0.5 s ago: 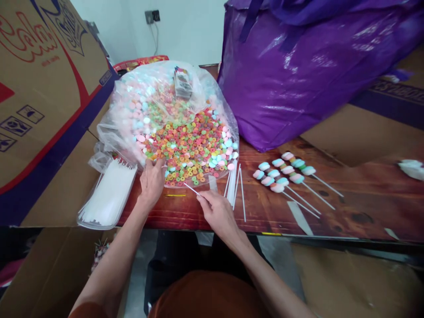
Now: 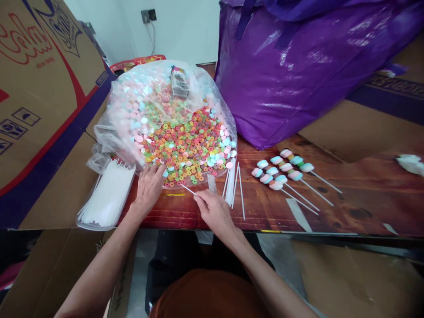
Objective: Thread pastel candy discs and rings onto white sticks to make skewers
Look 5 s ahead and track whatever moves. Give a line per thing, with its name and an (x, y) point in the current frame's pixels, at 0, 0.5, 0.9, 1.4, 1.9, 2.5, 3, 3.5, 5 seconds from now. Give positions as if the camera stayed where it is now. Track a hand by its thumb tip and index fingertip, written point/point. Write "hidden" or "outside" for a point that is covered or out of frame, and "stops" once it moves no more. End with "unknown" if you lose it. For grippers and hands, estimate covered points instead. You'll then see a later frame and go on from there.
white stick: (192, 193) (196, 182) (193, 186) (196, 182) (204, 181) (206, 179) (194, 190) (194, 193) (203, 188)
pale blue candy disc: hidden hidden hidden hidden (192, 187) (191, 184) (181, 178) (185, 181) (202, 187)
pink candy disc: hidden (172, 167) (166, 171) (171, 168) (186, 178) hidden hidden hidden hidden
left hand: (163, 176)/(167, 168) (171, 170)/(168, 168) (165, 174)/(167, 172) (176, 173)/(171, 168) (188, 179)/(190, 178) (192, 187)/(192, 179) (184, 180)/(180, 173) (185, 186)/(185, 178) (194, 173)/(193, 173)
right hand: (196, 195)/(193, 200) (196, 188)/(193, 192) (195, 189)/(191, 193) (195, 186)/(191, 190) (194, 186)/(190, 184) (194, 183)/(195, 186) (201, 197)/(191, 187) (198, 198)/(190, 200) (209, 193)/(202, 195)

